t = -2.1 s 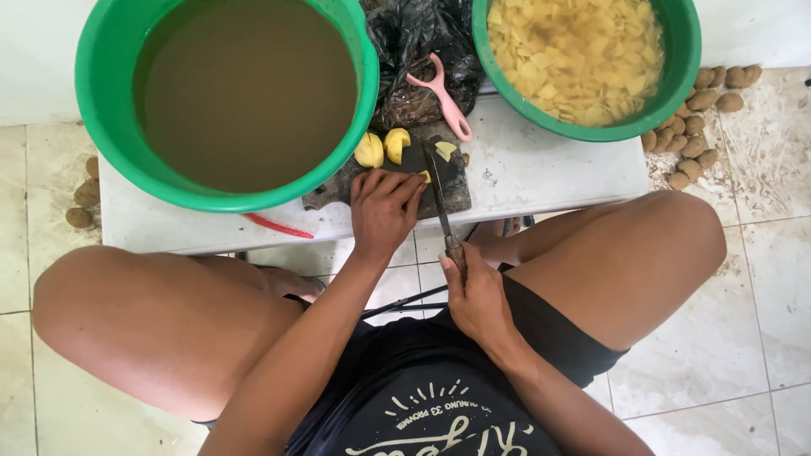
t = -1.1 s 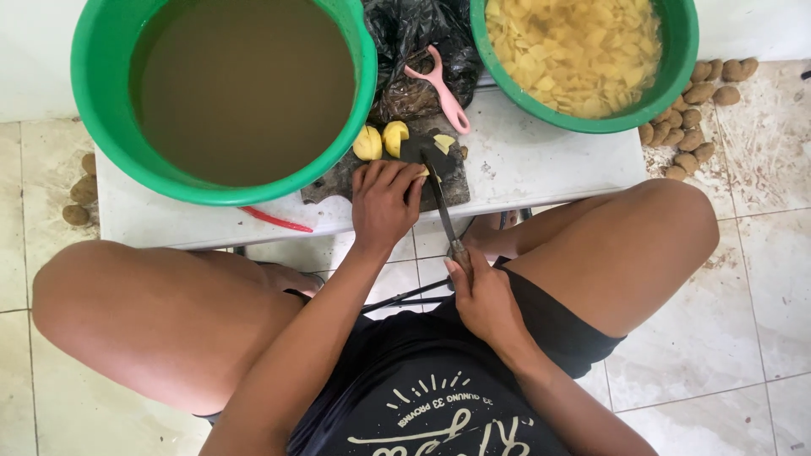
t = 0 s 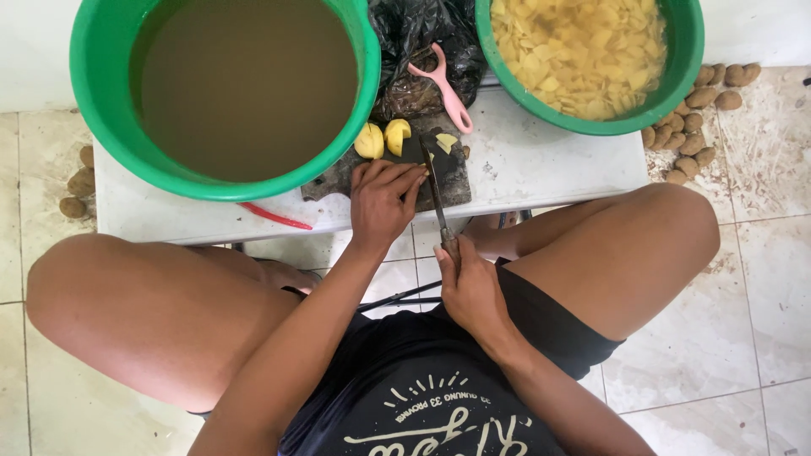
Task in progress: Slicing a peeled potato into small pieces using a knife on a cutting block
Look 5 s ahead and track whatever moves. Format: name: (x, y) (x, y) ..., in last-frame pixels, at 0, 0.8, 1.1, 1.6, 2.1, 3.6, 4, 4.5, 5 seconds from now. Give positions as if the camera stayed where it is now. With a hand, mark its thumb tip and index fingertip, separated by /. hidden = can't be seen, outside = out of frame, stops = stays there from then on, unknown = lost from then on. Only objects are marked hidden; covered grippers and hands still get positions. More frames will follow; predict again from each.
wooden-handled knife: (440, 214) (451, 222) (447, 222) (438, 215) (451, 220) (451, 212) (464, 204) (494, 217) (518, 211)
left hand: (423, 177)/(426, 171) (423, 177)/(426, 171) (423, 179)/(426, 172) (422, 177)/(425, 171) (422, 177)/(425, 169) (422, 178)/(423, 169) (429, 185)/(429, 166) (466, 190)/(459, 166) (429, 185)/(430, 164)
right hand: (436, 251)/(450, 244) (453, 261)/(463, 250) (449, 261)/(461, 250) (434, 250)/(448, 241) (450, 261)/(461, 249) (454, 251)/(469, 238) (468, 245)/(485, 224) (511, 269)/(521, 233) (523, 262)/(537, 240)

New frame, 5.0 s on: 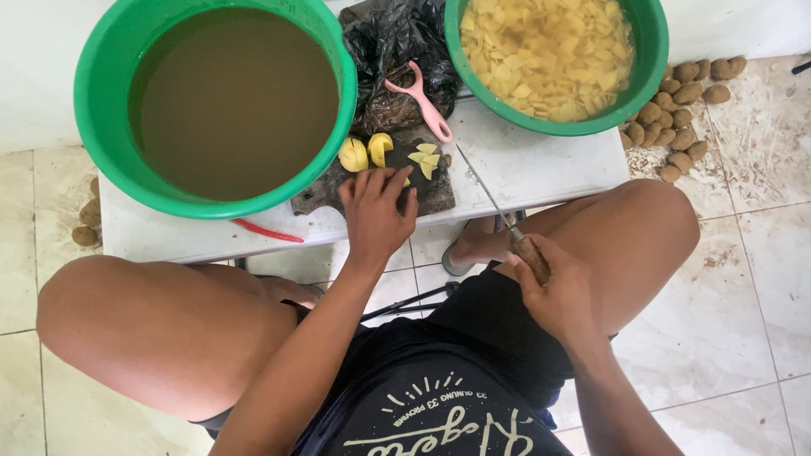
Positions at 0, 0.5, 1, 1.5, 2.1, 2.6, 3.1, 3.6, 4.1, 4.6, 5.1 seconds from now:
wooden-handled knife: (499, 212) (426, 226) (423, 222) (428, 223) (441, 221) (442, 219) (427, 227) (421, 224) (453, 214) (464, 221) (467, 220)
left hand: (413, 192)/(412, 172) (400, 185)/(404, 181) (400, 184)/(401, 179) (401, 183)/(402, 179) (401, 186)/(401, 180) (401, 185)/(401, 180) (399, 187)/(401, 182) (400, 185)/(402, 180) (414, 193)/(410, 176) (433, 182)/(427, 171) (418, 180)/(415, 164)
right hand: (507, 260)/(520, 238) (431, 262)/(442, 262) (422, 265)/(439, 254) (430, 266)/(447, 259) (449, 260)/(464, 246) (446, 258)/(461, 244) (430, 268)/(447, 256) (426, 272)/(441, 261) (466, 252)/(478, 225) (485, 269)/(494, 239) (489, 273)/(499, 242)

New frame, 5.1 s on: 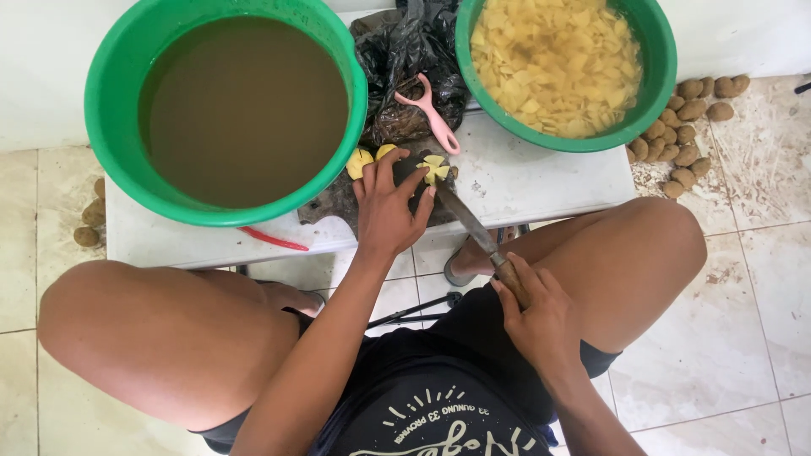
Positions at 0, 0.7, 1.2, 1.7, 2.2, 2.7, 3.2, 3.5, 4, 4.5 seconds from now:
wooden-handled knife: (476, 231) (431, 230) (426, 230) (440, 235) (470, 227) (470, 235) (458, 226) (438, 237) (426, 239) (429, 237)
left hand: (430, 188)/(427, 172) (409, 195)/(412, 190) (408, 193)/(412, 189) (410, 194)/(411, 189) (430, 194)/(429, 183) (445, 199)/(438, 186) (407, 203)/(404, 187) (408, 199)/(410, 193) stops
right hand: (497, 284)/(508, 254) (435, 276)/(450, 263) (425, 275)/(444, 260) (445, 282)/(462, 265) (481, 268)/(495, 239) (481, 268)/(493, 238) (470, 281)/(482, 259) (443, 284)/(457, 267) (426, 284)/(442, 260) (432, 288)/(450, 266)

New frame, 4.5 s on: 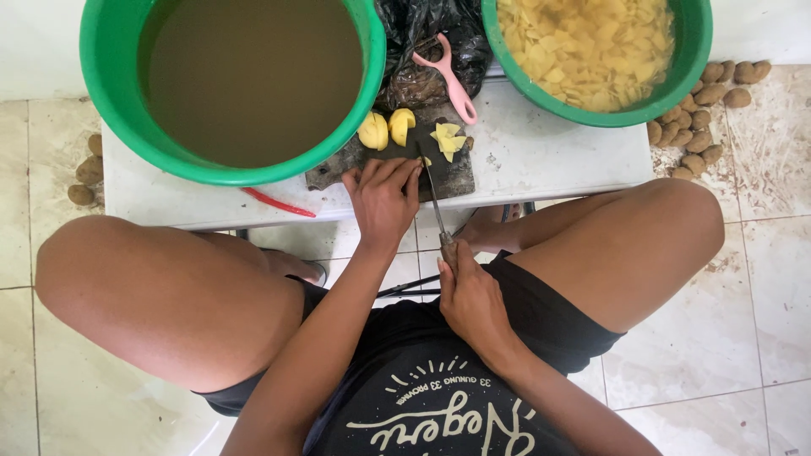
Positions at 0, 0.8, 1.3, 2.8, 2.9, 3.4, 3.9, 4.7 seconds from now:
wooden-handled knife: (437, 212) (478, 210) (460, 211) (444, 209) (448, 211) (479, 207) (474, 212) (446, 209)
left hand: (418, 166)/(419, 163) (450, 170)/(441, 150) (413, 174)/(414, 162) (417, 170)/(417, 166) (416, 170)/(417, 165) (447, 175)/(443, 161) (453, 170)/(446, 143) (418, 168)/(421, 165)
right hand: (439, 263)/(457, 243) (491, 252)/(499, 218) (464, 259)/(478, 236) (453, 267)/(467, 243) (459, 265)/(472, 238) (496, 254)/(506, 222) (489, 255)/(498, 223) (452, 259)/(465, 234)

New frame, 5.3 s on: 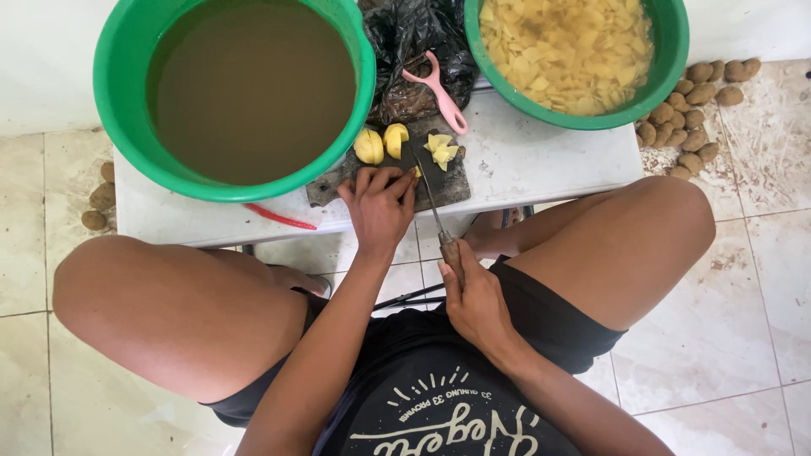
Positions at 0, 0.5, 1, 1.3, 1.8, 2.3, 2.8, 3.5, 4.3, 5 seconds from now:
wooden-handled knife: (436, 214) (432, 209) (463, 213) (475, 209) (471, 215) (441, 221) (438, 220) (464, 212) (470, 212) (438, 220)
left hand: (412, 180)/(417, 175) (411, 177)/(416, 174) (409, 183)/(416, 171) (440, 184)/(439, 168) (420, 179)/(419, 154) (411, 177)/(410, 177) (411, 178)/(414, 176) (420, 181)/(421, 170) (426, 174)/(416, 150) (413, 178)/(413, 177)
right hand: (442, 265)/(452, 241) (438, 258)/(452, 237) (478, 261)/(487, 227) (491, 251)/(500, 218) (486, 268)/(496, 233) (451, 265)/(460, 242) (447, 265)/(454, 245) (483, 262)/(492, 230) (487, 271)/(497, 236) (447, 272)/(456, 255)

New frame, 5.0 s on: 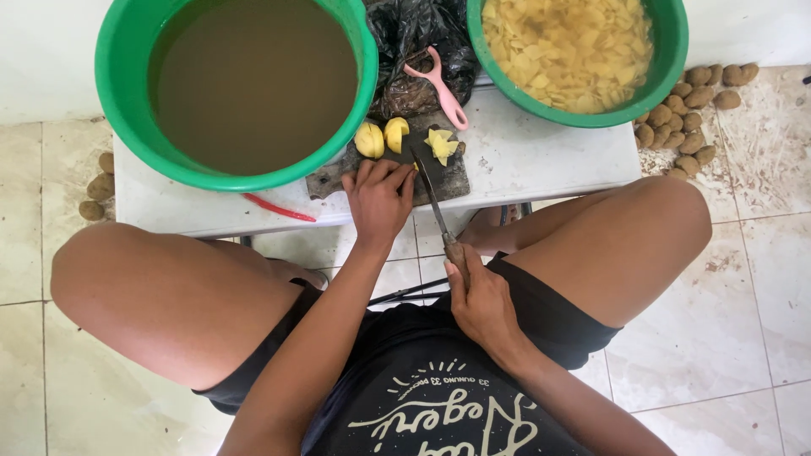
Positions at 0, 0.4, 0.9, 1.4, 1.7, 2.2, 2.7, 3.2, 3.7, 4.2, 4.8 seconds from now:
wooden-handled knife: (437, 213) (432, 209) (449, 208) (466, 211) (474, 208) (464, 215) (461, 210) (465, 206) (466, 209) (461, 206) (450, 209)
peeled potato wedge: (393, 141) (393, 141) (393, 141) (393, 141) (393, 141) (393, 141) (392, 135) (390, 134) (406, 153) (395, 168) (404, 170)
left hand: (413, 171)/(413, 170) (411, 170)/(411, 169) (411, 170)/(410, 167) (429, 176)/(433, 160) (441, 170)/(433, 155) (401, 177)/(399, 154) (400, 155)/(389, 126) (389, 155)/(388, 135) (409, 163)/(396, 151) (380, 192)/(390, 161) (398, 187)/(401, 163)
right hand: (446, 264)/(455, 248) (436, 260)/(450, 244) (465, 255)/(474, 228) (485, 254)/(494, 221) (495, 252)/(502, 220) (495, 263)/(501, 234) (492, 265)/(499, 236) (490, 256)/(498, 230) (491, 259)/(499, 232) (478, 252)/(485, 230) (465, 247)/(474, 232)

